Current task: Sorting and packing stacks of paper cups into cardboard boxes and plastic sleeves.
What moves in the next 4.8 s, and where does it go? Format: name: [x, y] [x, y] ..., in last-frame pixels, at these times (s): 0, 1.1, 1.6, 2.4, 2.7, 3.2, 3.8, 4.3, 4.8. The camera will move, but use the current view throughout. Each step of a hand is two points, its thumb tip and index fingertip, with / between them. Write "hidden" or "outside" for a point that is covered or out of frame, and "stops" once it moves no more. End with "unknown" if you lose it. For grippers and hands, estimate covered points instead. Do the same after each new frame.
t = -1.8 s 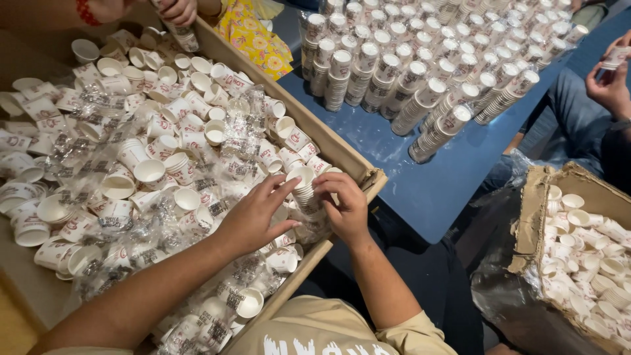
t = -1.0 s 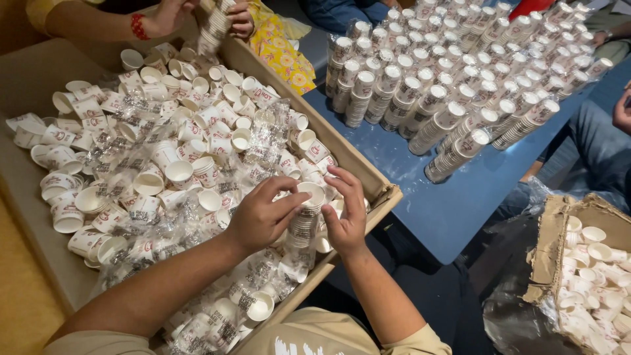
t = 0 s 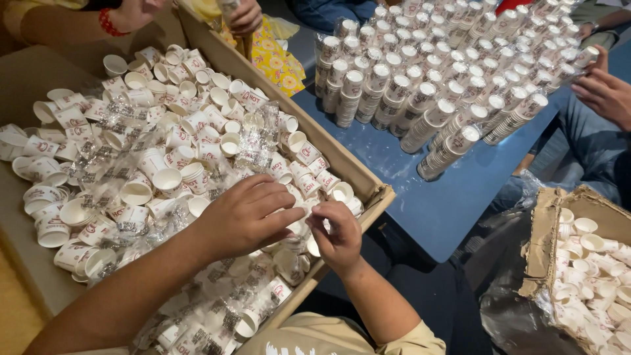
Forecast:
stack of paper cups in plastic sleeve: [294, 251] [288, 246] [275, 258] [346, 192] [506, 162] [489, 143] [491, 129] stops
left hand: [290, 231]/[300, 209] [290, 222]/[281, 209] [279, 207]/[274, 185] [267, 191]/[276, 180] [275, 202]/[281, 194] [278, 209]/[284, 201] [281, 229]/[282, 202] [312, 201]/[312, 198] [314, 206]/[312, 206]
right hand: [307, 214]/[311, 200] [310, 194]/[322, 178] [284, 189]/[286, 184] [350, 194]/[348, 170] [468, 168]/[508, 167] [463, 156]/[480, 161] [476, 165]/[475, 150] [340, 182]/[340, 174] [340, 182]/[341, 174]

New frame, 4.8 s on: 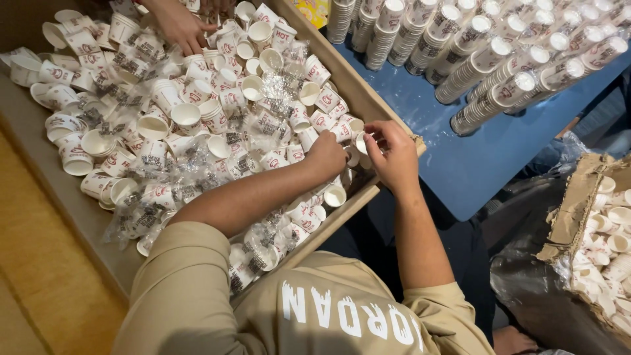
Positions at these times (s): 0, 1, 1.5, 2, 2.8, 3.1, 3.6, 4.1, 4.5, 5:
unwrapped stack of paper cups: [366, 144] [380, 137] [377, 140] [390, 130] [372, 137] [377, 131] [378, 130] [366, 135] stops
white paper cup with red print: hidden [333, 146] [329, 149] [351, 152] hidden hidden hidden hidden hidden hidden
white paper cup with red print: [315, 70] [315, 70] [315, 70] [315, 70] [315, 70] [319, 71] [332, 93] hidden hidden hidden
left hand: [335, 162]/[332, 162] [337, 151]/[333, 127] [328, 161]/[332, 139] [342, 143]/[365, 152] [349, 167]/[350, 122] [323, 86]/[311, 56] [336, 99]/[331, 79] [364, 124]/[370, 114] [318, 132]/[314, 129] [322, 126]/[326, 112]
right hand: [366, 136]/[368, 128] [363, 134]/[378, 128] [365, 131]/[374, 122] [413, 129]/[408, 123] [363, 145]/[381, 118] [363, 141]/[408, 109] [364, 140]/[399, 109] [356, 151]/[379, 113] [355, 155]/[374, 113] [349, 160]/[370, 112]

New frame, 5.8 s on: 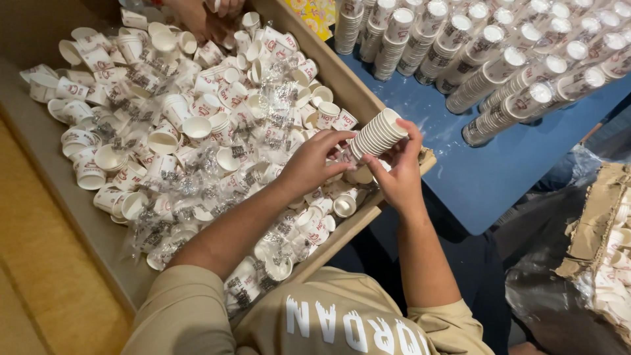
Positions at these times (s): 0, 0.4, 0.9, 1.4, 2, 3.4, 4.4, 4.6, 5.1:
unwrapped stack of paper cups: [376, 137] [380, 138] [350, 156] [346, 163] [359, 148] [370, 139] [377, 146] stops
white paper cup with red print: hidden hidden [313, 138] [332, 157] hidden hidden hidden hidden hidden
white paper cup with red print: hidden hidden hidden hidden hidden hidden hidden [215, 102] [295, 128]
left hand: [355, 171]/[356, 134] [305, 175]/[311, 154] [309, 127]/[321, 133] [329, 150]/[338, 137] [295, 204]/[297, 180] [286, 169]/[289, 167] [266, 116]/[255, 96] [259, 113]/[229, 105] [300, 148]/[288, 153]
right hand: [367, 155]/[404, 120] [361, 160]/[404, 115] [350, 181]/[355, 132] [352, 187]/[350, 146] [356, 172]/[368, 134] [362, 167]/[384, 129] [357, 172]/[387, 135] [357, 172]/[386, 134] [355, 174]/[386, 130]

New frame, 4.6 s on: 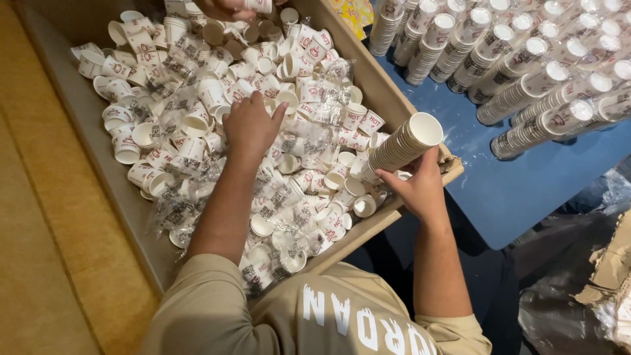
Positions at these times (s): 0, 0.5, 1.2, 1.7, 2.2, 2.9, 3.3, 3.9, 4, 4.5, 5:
unwrapped stack of paper cups: [402, 147] [399, 146] [363, 162] [364, 156] [365, 162] [360, 166] [363, 163] [361, 166] [360, 169] [362, 171] [385, 149]
white paper cup with red print: [243, 94] [319, 123] [341, 136] [346, 134] hidden hidden hidden hidden hidden hidden hidden
left hand: [284, 107]/[255, 98] [323, 144]/[310, 147] [349, 154]/[345, 118] [341, 146]/[346, 127] [350, 156]/[357, 137] [352, 156]/[359, 143] [343, 146]/[349, 129] [360, 161]/[357, 128] [356, 167]/[355, 133] [355, 143]/[343, 121] [314, 120]/[284, 77]
right hand: [377, 172]/[410, 136] [376, 174]/[410, 131] [369, 190]/[372, 142] [370, 189]/[374, 144] [368, 192]/[380, 134] [364, 198]/[366, 149] [364, 196]/[381, 143] [367, 204]/[376, 138] [366, 205]/[373, 141] [363, 204]/[375, 138] [369, 184]/[411, 126]

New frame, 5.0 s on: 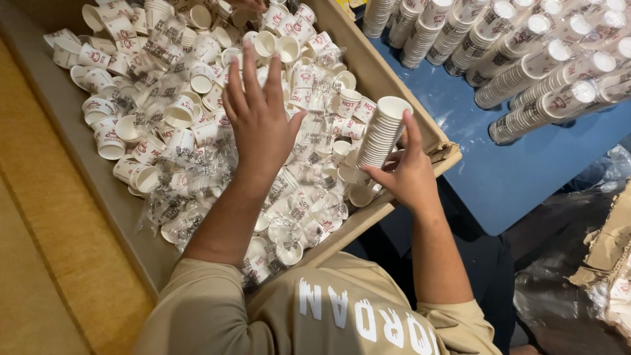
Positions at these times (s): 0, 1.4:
unwrapped stack of paper cups: [381, 137] outside
left hand: [306, 107]/[273, 61] [509, 211]/[506, 215]
right hand: [365, 173]/[407, 113] [565, 264]/outside

